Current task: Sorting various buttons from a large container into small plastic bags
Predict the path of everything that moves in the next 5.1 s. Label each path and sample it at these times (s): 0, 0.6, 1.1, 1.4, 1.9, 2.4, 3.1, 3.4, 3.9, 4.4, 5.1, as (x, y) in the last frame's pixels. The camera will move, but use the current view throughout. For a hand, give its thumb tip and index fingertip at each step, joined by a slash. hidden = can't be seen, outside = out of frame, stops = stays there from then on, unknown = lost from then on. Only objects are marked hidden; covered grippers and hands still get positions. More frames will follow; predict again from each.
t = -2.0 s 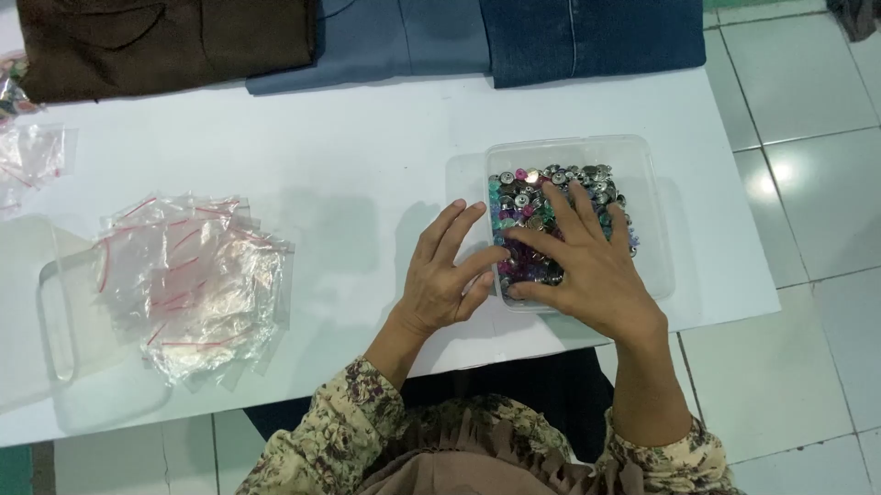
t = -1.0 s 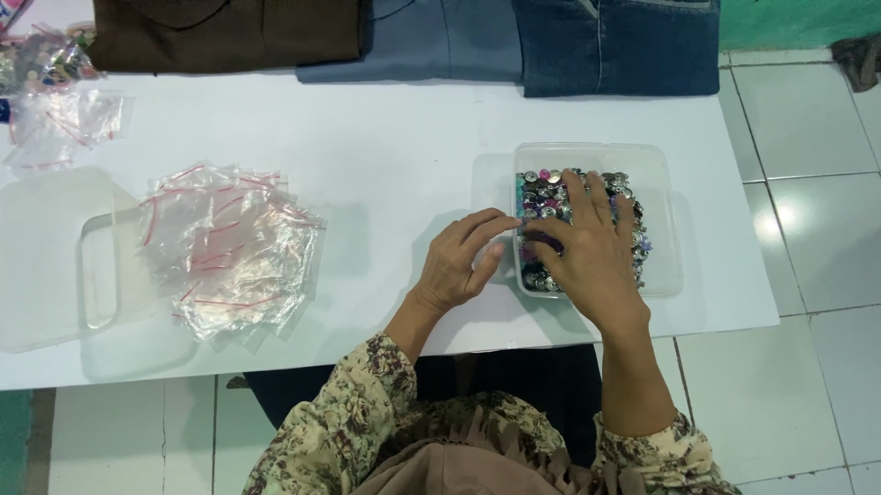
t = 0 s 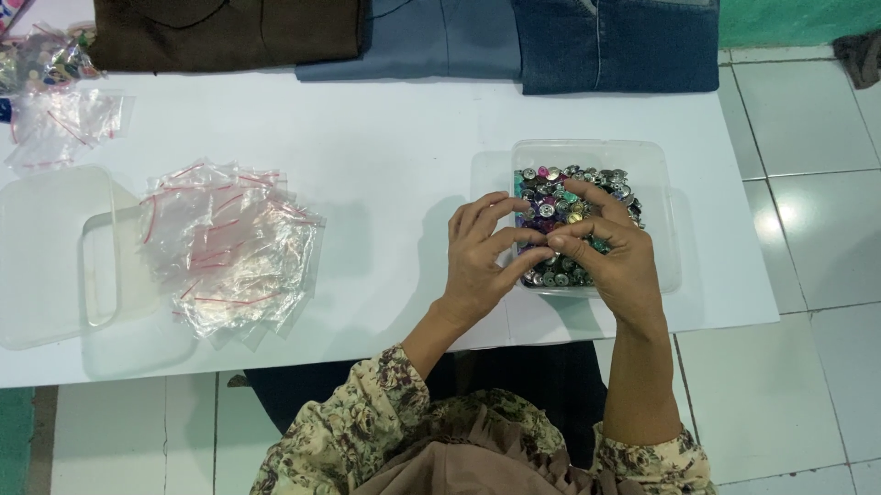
dark metal button: (546, 241) (498, 230) (434, 214) (401, 199) stops
silver metal button: hidden hidden hidden (434, 232) (414, 205) (419, 206) (412, 204) stops
left hand: (553, 251)/(541, 236) (495, 236)/(488, 234) (430, 222)/(423, 221) (395, 205)/(389, 207) (397, 204)/(393, 203) (396, 204)/(390, 201) (579, 265)/(577, 247) (574, 264)/(577, 249) (566, 250)/(561, 239) (395, 229)/(390, 226) (398, 226)/(394, 222)
right hand: (547, 240)/(551, 232) (520, 249)/(526, 238) (529, 233)/(544, 229) (423, 237)/(434, 231) (411, 205)/(418, 206) (418, 219)/(420, 209) (598, 268)/(602, 262) (600, 269)/(598, 259) (574, 260)/(582, 255) (426, 233)/(431, 230) (421, 222)/(420, 220)

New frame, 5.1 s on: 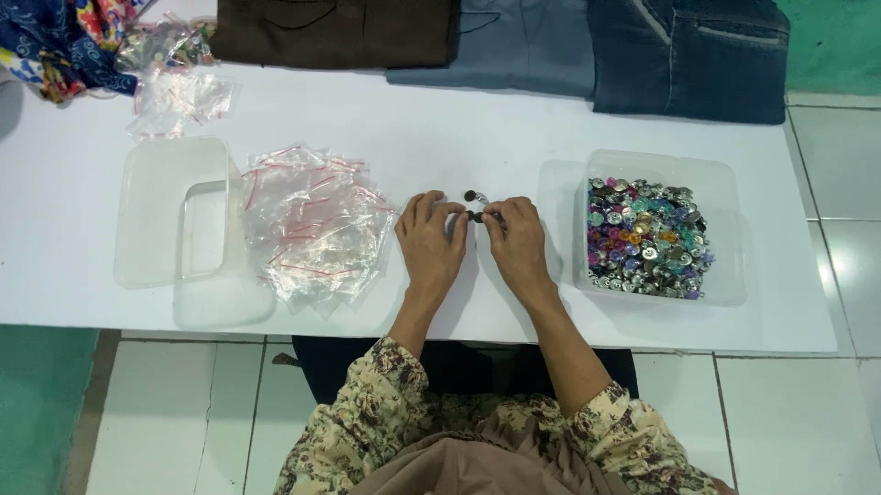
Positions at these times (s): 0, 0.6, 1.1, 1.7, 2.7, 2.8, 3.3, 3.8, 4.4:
left hand: (465, 215)/(461, 212) (546, 221)/(551, 214) (626, 228)/(634, 217) (634, 230)/(633, 220) (464, 237)/(461, 230) (462, 238)/(460, 232) (458, 237)/(457, 226) (558, 246)/(560, 237) (609, 273)/(598, 258)
right hand: (487, 214)/(486, 212) (571, 261)/(572, 248) (678, 240)/(681, 232) (670, 251)/(672, 244) (487, 237)/(488, 234) (483, 238)/(483, 235) (483, 236)/(482, 227) (592, 271)/(592, 259) (640, 269)/(644, 257)

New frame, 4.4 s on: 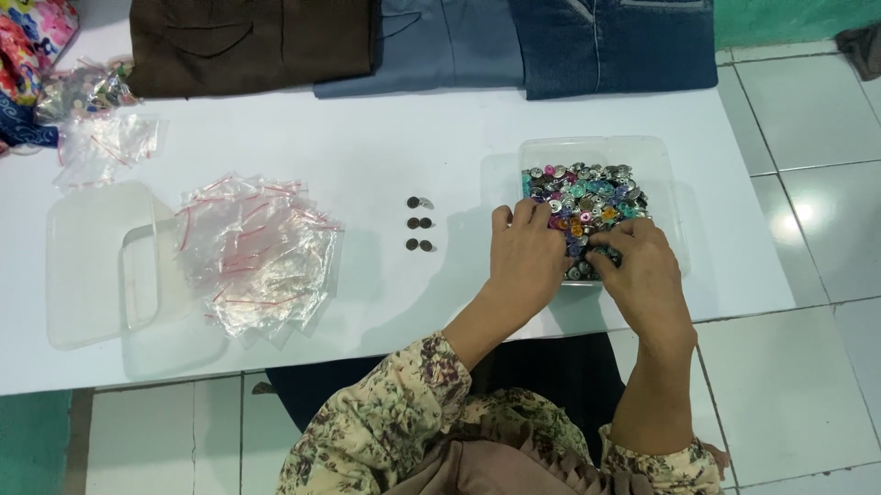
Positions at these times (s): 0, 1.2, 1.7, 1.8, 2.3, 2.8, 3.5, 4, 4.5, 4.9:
dark metal button: hidden (426, 271) (414, 273) (414, 271) (409, 268) stops
dark metal button: hidden (468, 290) (431, 268) (432, 267) (429, 262) stops
dark metal button: hidden hidden hidden hidden hidden hidden hidden hidden (443, 190) (398, 192)
dark metal button: hidden hidden hidden hidden hidden hidden hidden hidden (524, 213) (424, 195)
left hand: (563, 262)/(551, 249) (422, 279)/(414, 279) (408, 279)/(403, 276) (408, 278)/(403, 274) (424, 261)/(421, 253) (571, 220)/(570, 216) (577, 209)/(580, 200) (583, 203)/(582, 198) (437, 198)/(434, 194) (394, 201)/(392, 196)
right hand: (592, 255)/(594, 242) (464, 292)/(463, 286) (432, 266)/(427, 260) (432, 265)/(427, 259) (444, 287)/(441, 276) (661, 205)/(652, 199) (631, 214)/(635, 210) (636, 210)/(641, 208) (534, 214)/(534, 210) (432, 191)/(431, 191)

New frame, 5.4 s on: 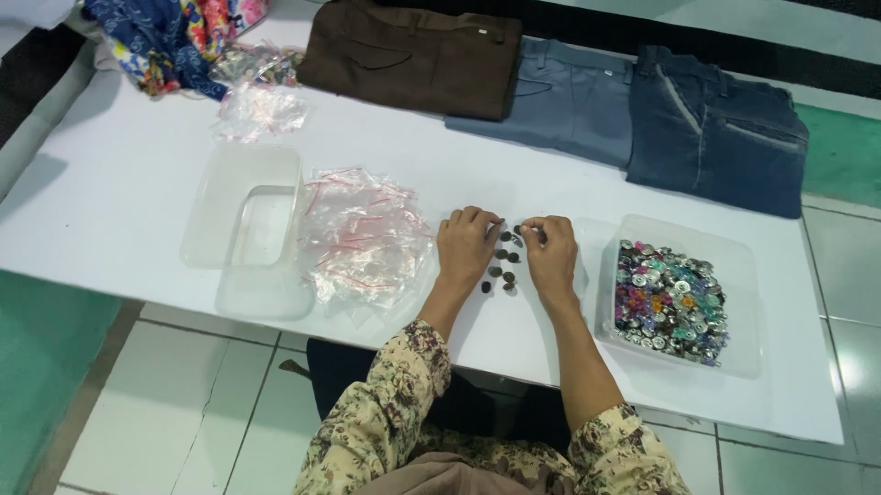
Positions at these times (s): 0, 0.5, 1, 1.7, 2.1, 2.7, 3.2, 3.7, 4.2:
dark metal button: (518, 230) (494, 226) hidden hidden hidden hidden hidden hidden hidden
small clear zip bag: hidden hidden hidden (384, 237) (463, 210) (488, 190) (487, 198) (497, 203) (485, 210)
left hand: (494, 226)/(494, 220) (470, 226)/(473, 220) (337, 249)/(330, 232) (353, 247)/(356, 235) (462, 211)/(462, 203) (483, 197)/(478, 193) (479, 204)/(478, 199) (494, 217)/(487, 188) (505, 228)/(495, 189)
right hand: (527, 227)/(527, 226) (498, 222)/(496, 219) (355, 213)/(352, 193) (408, 215)/(403, 213) (486, 222)/(477, 222) (490, 207)/(495, 187) (485, 213)/(493, 198) (494, 212)/(502, 211) (496, 215)/(496, 213)

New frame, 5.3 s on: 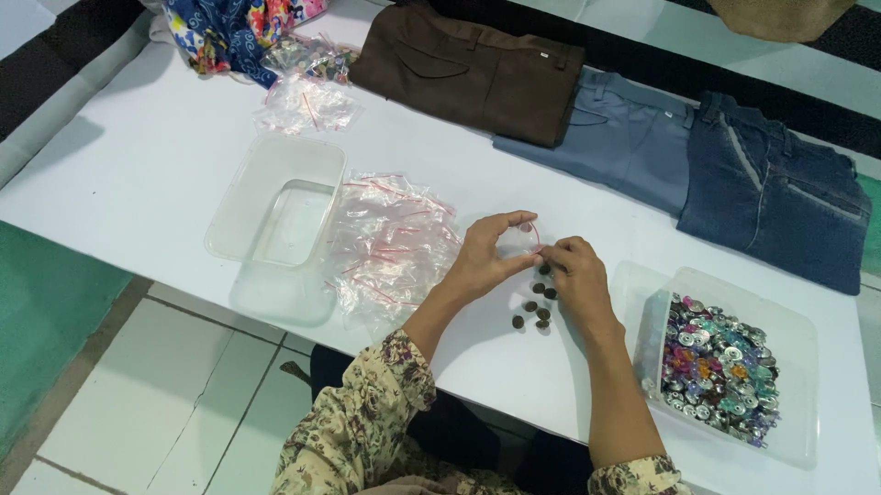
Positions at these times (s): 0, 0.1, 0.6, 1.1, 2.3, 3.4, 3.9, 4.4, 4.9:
dark metal button: (544, 269) (544, 269) (554, 237) (550, 237) hidden hidden hidden hidden hidden
silver metal button: hidden hidden (555, 274) (555, 274) (546, 268) (547, 247) (549, 242) hidden hidden
right hand: (551, 258)/(538, 254) (552, 259)/(536, 258) (563, 245)/(553, 236) (559, 246)/(551, 235) (539, 273)/(536, 264) (556, 246)/(551, 238) (558, 246)/(552, 236) (573, 244)/(571, 247) (541, 286)/(538, 279)

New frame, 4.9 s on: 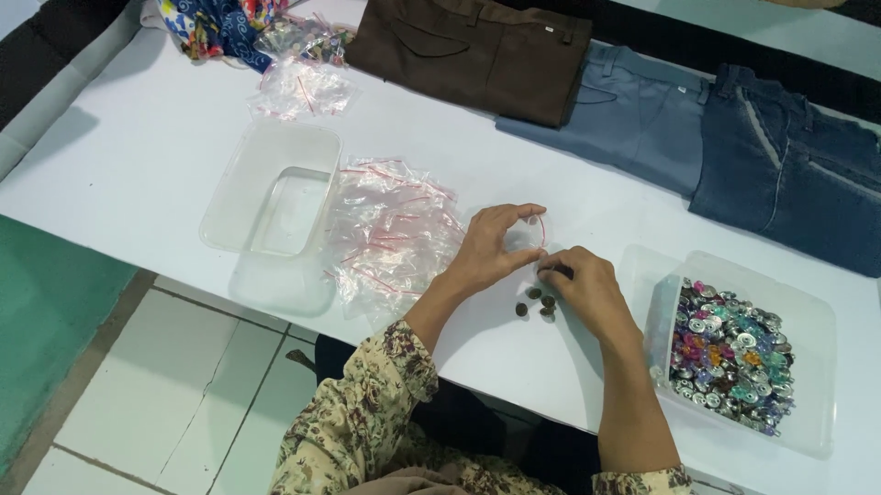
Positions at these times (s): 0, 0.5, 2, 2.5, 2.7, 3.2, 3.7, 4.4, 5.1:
dark metal button: (542, 274) (558, 236) hidden hidden hidden hidden hidden hidden hidden
dark metal button: (557, 275) (575, 243) hidden hidden hidden hidden hidden hidden hidden
dark metal button: (534, 293) (534, 293) (534, 293) (532, 290) (552, 254) (553, 244) hidden hidden hidden
dark metal button: (548, 301) (548, 301) (548, 301) (547, 291) (569, 254) (566, 246) hidden hidden hidden
dark metal button: (522, 309) (522, 309) (522, 309) (522, 309) (522, 309) (522, 309) (522, 309) (525, 309) (568, 243)
dark metal button: (546, 312) (546, 312) (546, 312) (546, 312) (546, 312) (546, 312) (546, 312) (539, 306) (576, 245)
small clear zip bag: (527, 231) (526, 233) (511, 209) (518, 218) (523, 227) (530, 241) (529, 241) (515, 216) (534, 242)
left hand: (545, 253)/(542, 206) (546, 255)/(543, 209) (531, 227)/(516, 184) (537, 238)/(526, 195) (542, 246)/(535, 204) (546, 261)/(547, 217) (548, 261)/(547, 216) (534, 234)/(521, 191) (553, 262)/(552, 217)
right hand: (545, 273)/(541, 265) (561, 234)/(559, 229) (543, 268)/(539, 257) (538, 299)/(529, 286) (557, 260)/(552, 249) (562, 247)/(557, 238) (559, 243)/(555, 230) (524, 325)/(519, 308) (567, 246)/(569, 237)

